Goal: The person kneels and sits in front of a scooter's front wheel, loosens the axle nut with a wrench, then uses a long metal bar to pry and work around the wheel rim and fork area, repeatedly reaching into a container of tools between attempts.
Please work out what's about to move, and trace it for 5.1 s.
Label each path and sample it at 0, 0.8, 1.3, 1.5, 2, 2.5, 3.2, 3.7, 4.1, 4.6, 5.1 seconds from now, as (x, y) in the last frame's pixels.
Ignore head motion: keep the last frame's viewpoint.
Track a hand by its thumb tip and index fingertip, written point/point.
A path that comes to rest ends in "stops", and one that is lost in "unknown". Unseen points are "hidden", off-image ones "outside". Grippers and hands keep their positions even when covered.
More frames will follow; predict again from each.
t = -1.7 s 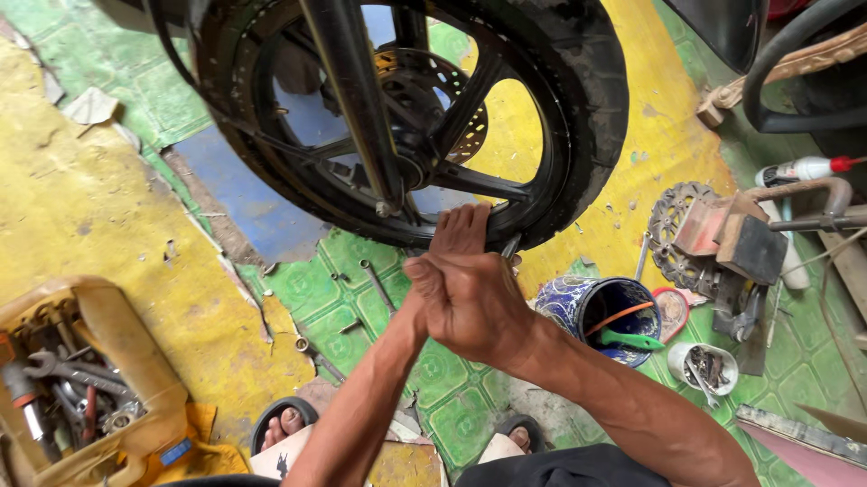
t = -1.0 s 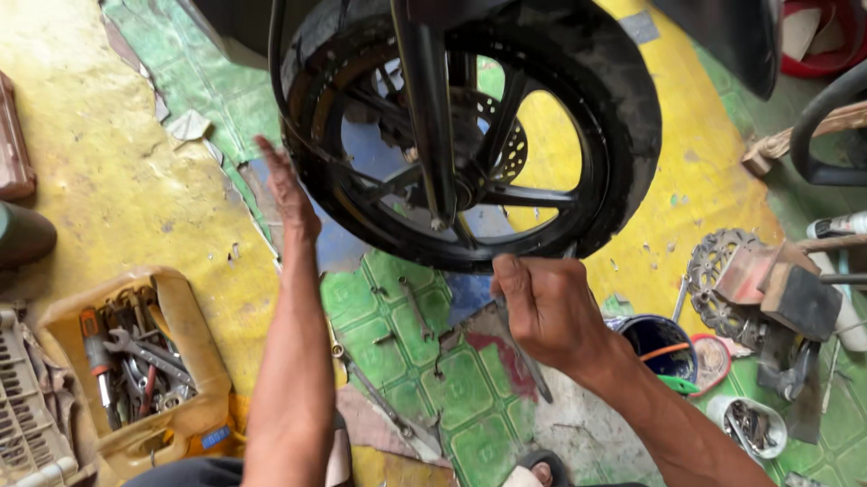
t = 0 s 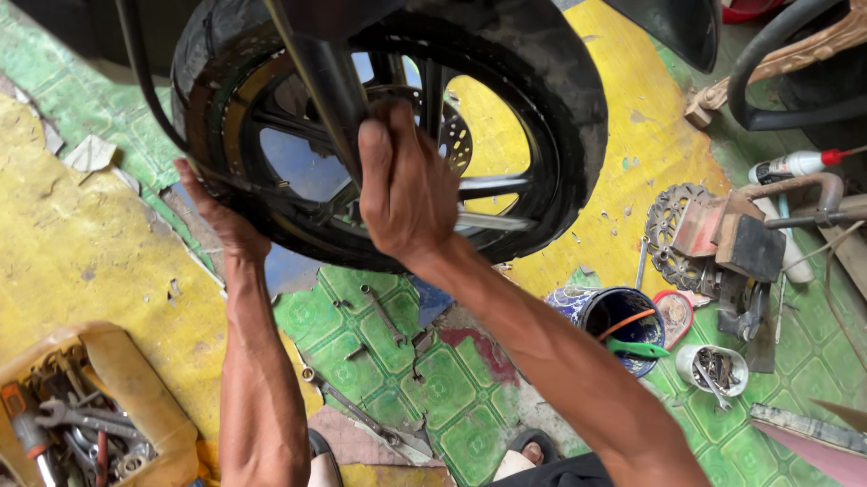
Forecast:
black scooter wheel with tire: (390, 133) (398, 125) (404, 126) (400, 128) (377, 132) (346, 120) (374, 130) (373, 119) (365, 117) (365, 113) (367, 120)
shiny flat steel tire lever: (477, 221) (481, 223) (471, 203) (480, 197) (468, 186) stops
dark steel tire lever: (507, 387) (507, 387) (507, 387) (507, 387) (489, 326) (589, 368) (687, 366) (573, 295) (570, 287) (577, 267) (567, 279)
left hand: (176, 167)/(220, 131) (159, 121)/(225, 98) (203, 182)/(243, 152) (234, 198)/(253, 173) (244, 207)/(270, 193) (257, 239)/(258, 226) (508, 271)/(488, 236) (505, 245)/(485, 217) (507, 242)/(494, 212) (511, 239)/(495, 218) (509, 240)/(500, 219)
right hand: (369, 132)/(370, 140) (441, 120)/(396, 134) (391, 130)/(358, 128) (402, 145)/(385, 122) (493, 350)/(507, 335) (609, 386)/(601, 370) (699, 392)/(708, 380) (579, 314)/(582, 302) (576, 307)/(580, 294) (575, 278)/(576, 260) (563, 294)/(563, 280)

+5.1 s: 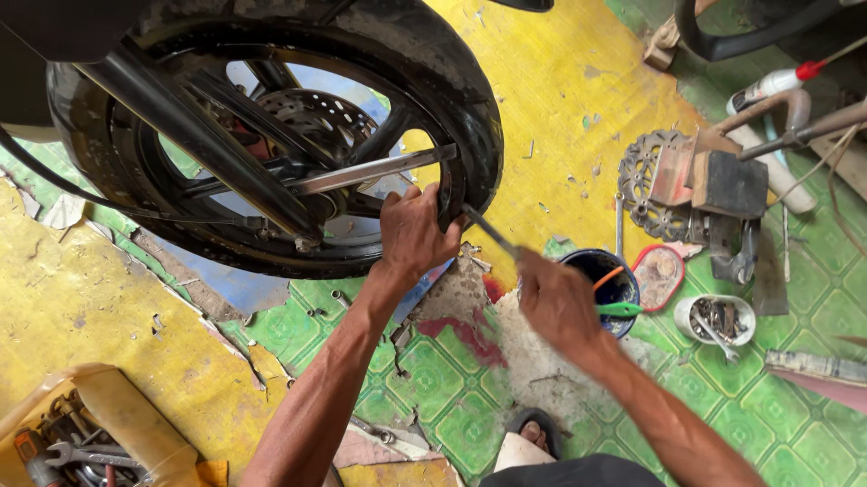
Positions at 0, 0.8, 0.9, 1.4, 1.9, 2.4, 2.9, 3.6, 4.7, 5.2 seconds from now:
dark steel tire lever: (512, 250) (520, 254) (521, 257) (515, 248) (511, 248) (511, 248) (509, 267) (517, 242) (532, 209) (524, 256)
left hand: (458, 221)/(446, 202) (455, 229)/(443, 204) (455, 231)/(442, 205) (461, 218)/(447, 186) (465, 215)/(447, 171) (465, 217)/(449, 173) (466, 214)/(450, 175) (471, 214)/(452, 174) (467, 211)/(451, 159) (465, 216)/(452, 164)
right hand: (518, 266)/(518, 252) (529, 274)/(514, 262) (533, 273)/(519, 265) (521, 257)/(503, 255) (518, 252)/(500, 255) (518, 255)/(496, 254) (512, 260)/(489, 259) (529, 247)/(506, 249) (539, 212)/(529, 222) (525, 239)/(506, 248)

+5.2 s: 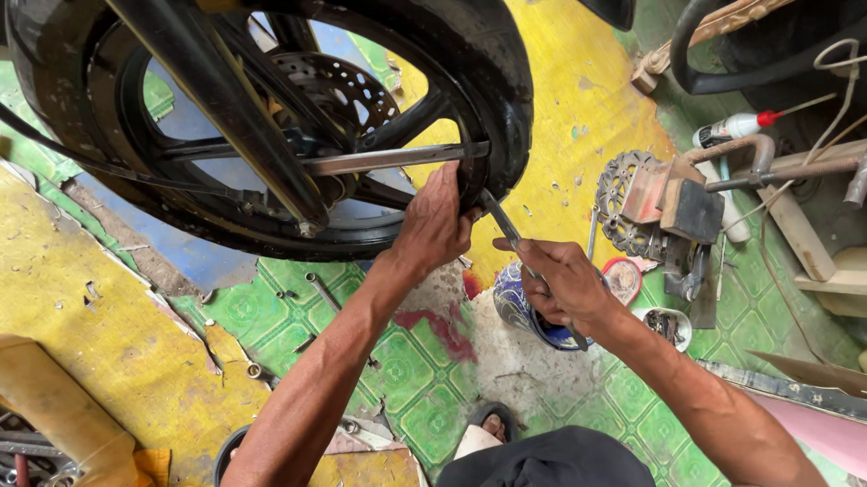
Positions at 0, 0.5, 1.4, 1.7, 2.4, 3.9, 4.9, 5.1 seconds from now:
black scooter wheel with tire: (278, 97) (280, 99) (281, 102) (279, 104) (290, 109) (305, 96) stops
dark steel tire lever: (528, 264) (516, 263) (527, 243) (525, 235) (516, 246) (510, 275) (524, 266) (526, 259)
left hand: (461, 213)/(457, 159) (467, 211)/(460, 157) (467, 216)/(457, 183) (469, 215)/(458, 184) (469, 218)/(458, 185) (296, 186)/(291, 142) (302, 187)/(306, 166) (96, 194)/(60, 174)
right hand: (524, 245)/(499, 250) (514, 254)/(492, 254) (528, 241)/(515, 249) (525, 238)/(511, 243) (516, 244)/(500, 260) (523, 272)/(515, 296) (528, 260)/(531, 290) (534, 250)/(528, 276)

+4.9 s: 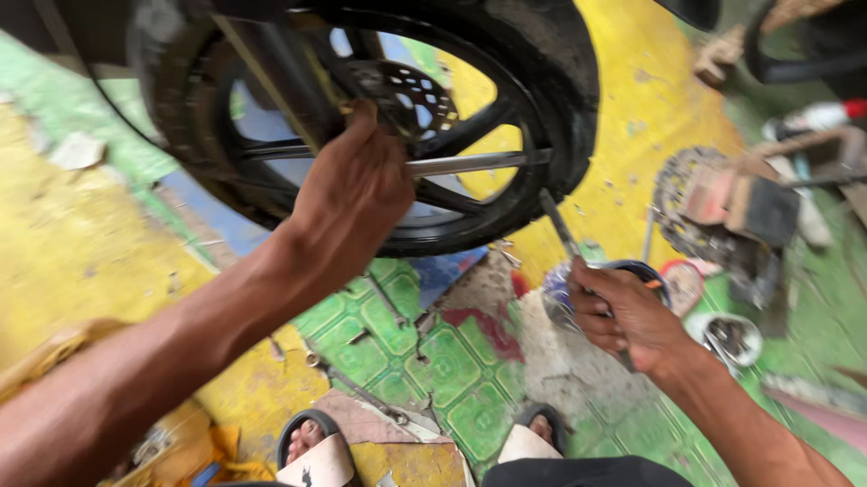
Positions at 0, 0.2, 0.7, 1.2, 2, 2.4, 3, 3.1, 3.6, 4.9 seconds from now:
dark steel tire lever: (580, 268) (582, 262) (568, 255) (551, 258) (525, 248) (508, 236) (484, 202) (485, 202) (491, 200) (502, 199)
left hand: (370, 192)/(374, 172) (199, 201)/(170, 183) (120, 101)/(170, 69) (134, 114)/(182, 109) (133, 105)/(187, 94) (132, 127)/(197, 108) (128, 118)/(200, 100) (130, 116)/(201, 103) (138, 125)/(204, 96) (434, 278)/(423, 231)
right hand: (584, 262)/(587, 293) (590, 252)/(583, 278) (577, 249)/(567, 276) (556, 253)/(541, 284) (530, 245)/(507, 270) (515, 230)/(484, 252) (464, 186)/(445, 202) (467, 186)/(447, 202) (468, 179)/(464, 197) (458, 194)/(468, 200)

